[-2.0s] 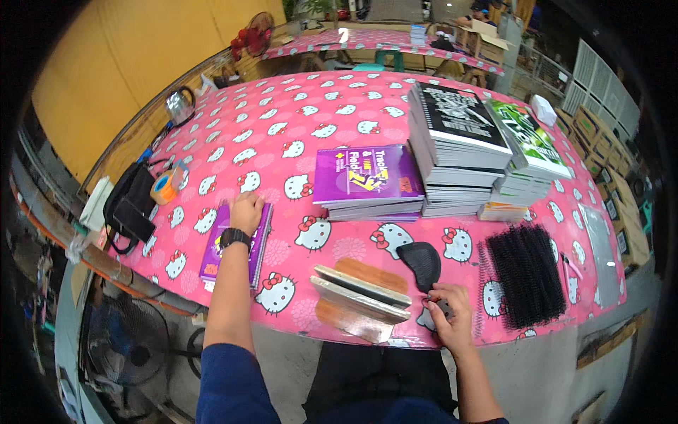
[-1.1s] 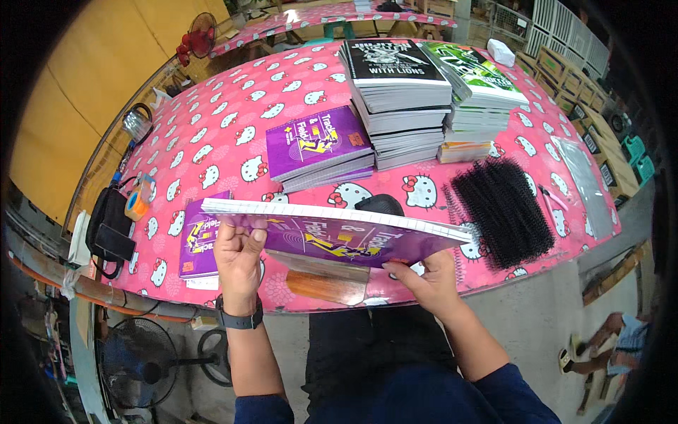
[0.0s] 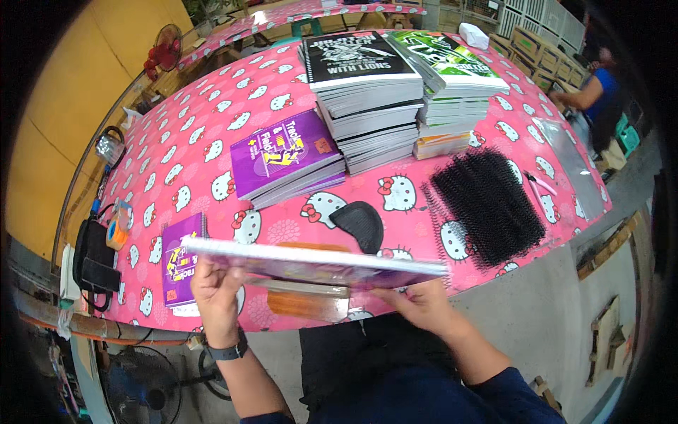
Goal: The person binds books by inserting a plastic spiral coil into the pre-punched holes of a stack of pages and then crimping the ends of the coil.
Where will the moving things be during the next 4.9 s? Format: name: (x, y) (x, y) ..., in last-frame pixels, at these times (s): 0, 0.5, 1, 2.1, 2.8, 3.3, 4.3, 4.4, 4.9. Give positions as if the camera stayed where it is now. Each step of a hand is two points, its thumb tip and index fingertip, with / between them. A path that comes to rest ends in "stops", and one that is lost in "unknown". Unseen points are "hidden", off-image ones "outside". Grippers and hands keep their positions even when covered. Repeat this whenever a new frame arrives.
purple Track & Field book: (316, 264) (272, 272) (283, 273) (272, 276) (270, 275) (261, 272) (270, 283) stops
black rubber pad: (359, 224) (359, 224) (359, 224) (359, 224) (359, 224) (357, 226) (433, 236) (433, 235) (414, 239)
black spiral coil: hidden (432, 203) (432, 205) (383, 280) (386, 279) (404, 302) stops
left hand: (235, 268)/(223, 241) (197, 272)/(201, 249) (202, 257)/(209, 235) (341, 291)/(345, 280) (338, 288)/(339, 279) (358, 291)/(355, 276) unknown
right hand: (379, 295)/(376, 281) (425, 218)/(439, 201) (432, 216)/(433, 191) (379, 287)/(362, 275) (382, 289)/(354, 260) (363, 245)/(346, 218) (414, 271)/(434, 207) (414, 275)/(434, 210) (408, 273)/(411, 214)

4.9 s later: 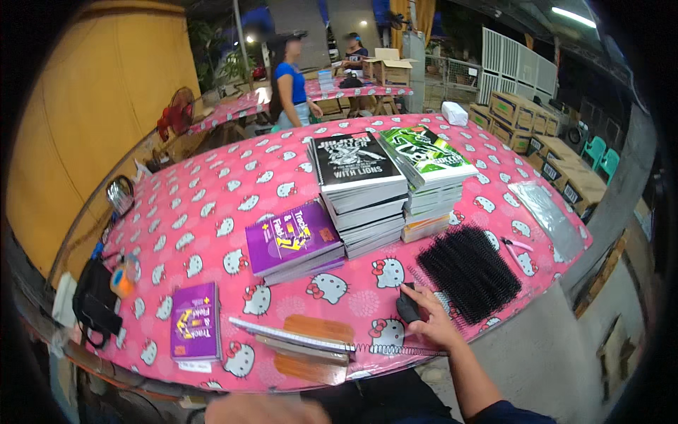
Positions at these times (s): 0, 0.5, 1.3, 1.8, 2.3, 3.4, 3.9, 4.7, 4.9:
purple Track & Field book: (291, 338) (291, 338) (289, 333) (286, 333) (312, 337) (291, 331) (314, 331) (321, 332) (319, 333)
black rubber pad: (409, 308) (415, 313) (378, 327) (376, 318) (360, 332) (383, 320) (372, 313) (357, 316) (363, 311)
black spiral coil: (400, 350) (400, 350) (408, 349) (405, 344) hidden (408, 339) (408, 332) (368, 333) (391, 340)
left hand: outside outside (357, 361)/(355, 342) (350, 345)/(345, 337) (332, 346)/(314, 334) (353, 347)/(346, 334) outside (327, 341)/(310, 331) (329, 341)/(311, 329)
right hand: (405, 335)/(406, 289) (409, 343)/(413, 296) (403, 323)/(366, 320) (401, 316)/(366, 315) (381, 332)/(360, 326) (413, 299)/(376, 314) (410, 296)/(371, 307) (373, 316)/(362, 310) (395, 307)/(359, 303)

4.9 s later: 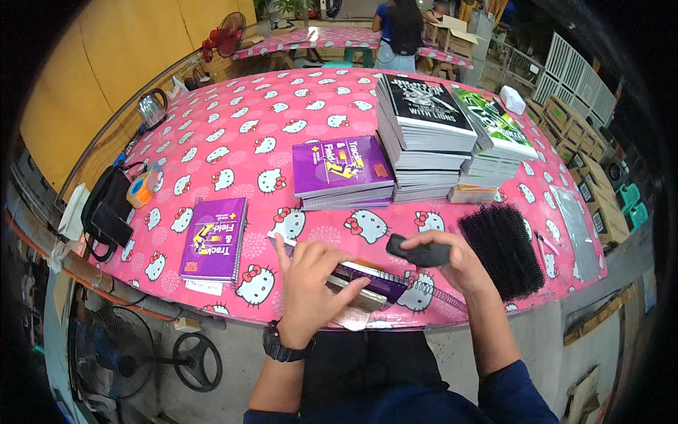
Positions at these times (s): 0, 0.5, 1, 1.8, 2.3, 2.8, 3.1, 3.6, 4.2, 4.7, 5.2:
purple Track & Field book: (347, 270) (328, 265) (342, 267) (349, 260) (346, 260) (337, 268) (349, 272) (366, 270) (365, 270) (362, 265) (366, 263)
black rubber pad: (420, 252) (412, 256) (425, 251) hidden hidden (408, 255) (419, 254) (400, 251) (388, 247) (372, 247) (343, 241)
black spiral coil: (434, 293) (454, 298) (445, 259) (406, 249) (404, 252) (460, 293) (460, 293) (448, 287) (419, 282) (400, 278) (378, 267)
left hand: (366, 280)/(350, 262) (378, 283)/(379, 271) (380, 268)/(379, 254) (374, 261)/(373, 249) (385, 260)/(381, 249) (388, 285)/(386, 268) (387, 283)/(385, 268) (370, 278)/(361, 257) (357, 273)/(344, 249) (340, 260)/(287, 224) (316, 250)/(288, 226)
right hand: (456, 255)/(408, 245) (406, 277)/(419, 245) (383, 293)/(390, 266) (398, 261)/(397, 246) (410, 251)/(407, 227) (404, 274)/(418, 236) (429, 254)/(408, 249) (412, 259)/(399, 252) (396, 254)/(378, 246) (378, 244)/(364, 240) (367, 228)/(350, 228)

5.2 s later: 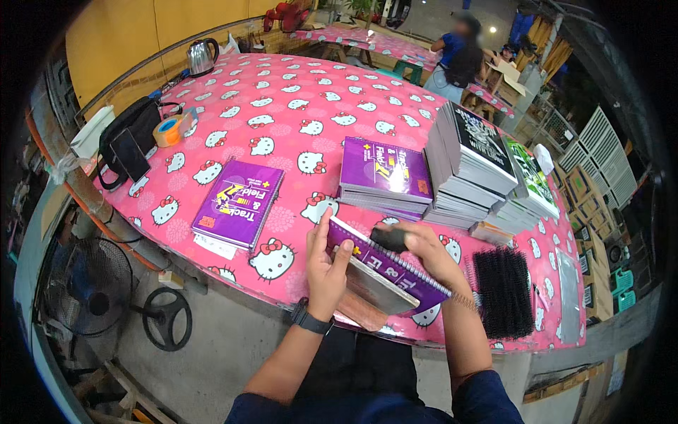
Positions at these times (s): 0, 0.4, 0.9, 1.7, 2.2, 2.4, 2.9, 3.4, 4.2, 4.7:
purple Track & Field book: (383, 267) (387, 267) (397, 265) (395, 265) (405, 270) (431, 252) (484, 256) (452, 264) (481, 260) (442, 237)
black rubber pad: (390, 238) (399, 238) (398, 235) (375, 230) (409, 248) (428, 232) stops
black spiral coil: (415, 271) (415, 276) (417, 274) (404, 267) (393, 257) (410, 244) (452, 247) (465, 252) (458, 248) (404, 216)
left hand: (351, 241)/(327, 210) (356, 240)/(333, 207) (358, 241)/(336, 209) (358, 240)/(335, 206) (358, 240)/(340, 217) (372, 247)/(352, 234) (370, 249)/(369, 241) (373, 251)/(370, 242) (373, 246)/(369, 242) (338, 222)/(335, 216)
right hand: (413, 233)/(388, 229) (419, 245)/(388, 228) (412, 242)/(384, 233) (387, 222)/(367, 220) (416, 256)/(425, 235) (440, 263)/(444, 241) (388, 252)/(388, 242) (378, 258)/(387, 245) (379, 248)/(381, 238) (479, 250)/(498, 216)

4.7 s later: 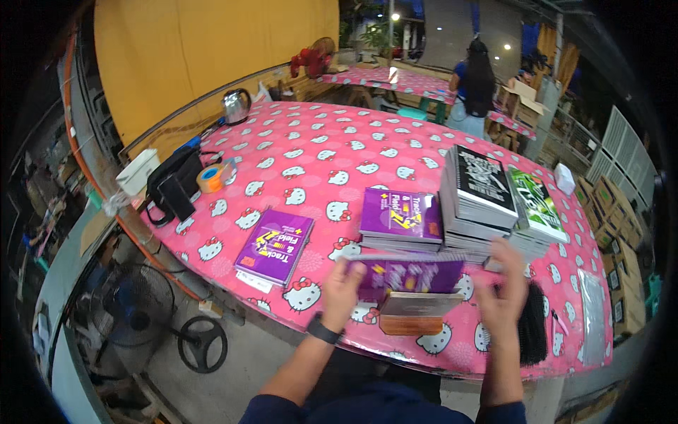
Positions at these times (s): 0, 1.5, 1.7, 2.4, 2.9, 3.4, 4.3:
purple Track & Field book: (405, 276) (283, 233) (287, 231) (285, 230) (323, 227) stops
purple Track & Field book: (402, 214) (402, 214) (402, 214) (402, 214) (393, 213) (387, 190) (405, 297)
black spiral coil: (405, 258) (291, 250) (296, 250) (250, 229) hidden hidden (312, 245)
wooden book holder: (415, 308) (390, 317) (390, 315) (392, 318) (362, 310) stops
left hand: (353, 264)/(352, 259) (282, 281)/(263, 257) (286, 277)/(265, 252) (309, 239)/(306, 220) (350, 212)/(345, 205) (343, 200)/(333, 183) (349, 284)/(348, 264)
right hand: (471, 282)/(485, 252) (410, 329)/(420, 307) (415, 335)/(423, 308) (448, 319)/(442, 306) (439, 317)/(438, 306) (452, 306)/(455, 293) (427, 331)/(440, 304)

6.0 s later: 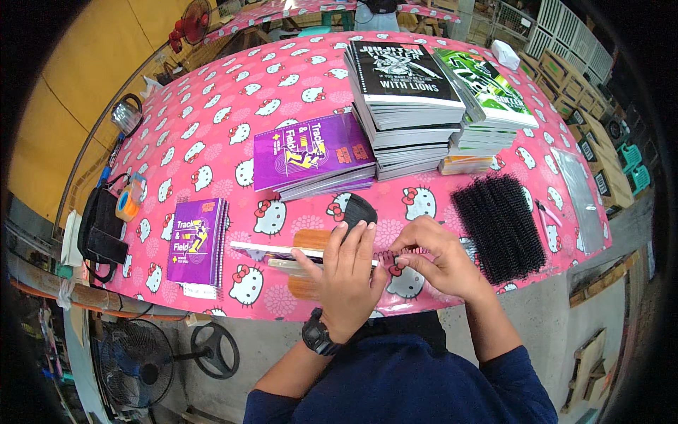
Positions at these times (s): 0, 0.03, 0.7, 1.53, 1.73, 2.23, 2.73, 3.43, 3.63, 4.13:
purple Track & Field book: (302, 253) (301, 253) (301, 259) (324, 259) (349, 270) (372, 272) (309, 252) (302, 248) stops
black rubber pad: (359, 211) (359, 211) (359, 211) (356, 225) (435, 243) (400, 238) (377, 230) (404, 222) stops
black spiral coil: (408, 254) (407, 254) (406, 265) (437, 287) (437, 287) (422, 260) (434, 260) (438, 263) (440, 273) (416, 255)
left hand: (378, 262)/(368, 227) (378, 261)/(368, 226) (359, 275)/(360, 268) (363, 261)/(357, 252) (361, 263)/(358, 249) (364, 260)/(359, 250) (360, 266)/(357, 250) (373, 260)/(361, 246) (363, 261)/(360, 245) (356, 261)/(360, 247)
right hand: (402, 261)/(397, 247) (402, 262)/(396, 249) (401, 276)/(384, 266) (351, 249)/(349, 214) (445, 271)/(406, 240) (388, 256)/(390, 227) (376, 242)/(360, 218) (403, 243)/(403, 213) (415, 239)/(405, 235) (409, 261)/(403, 245)

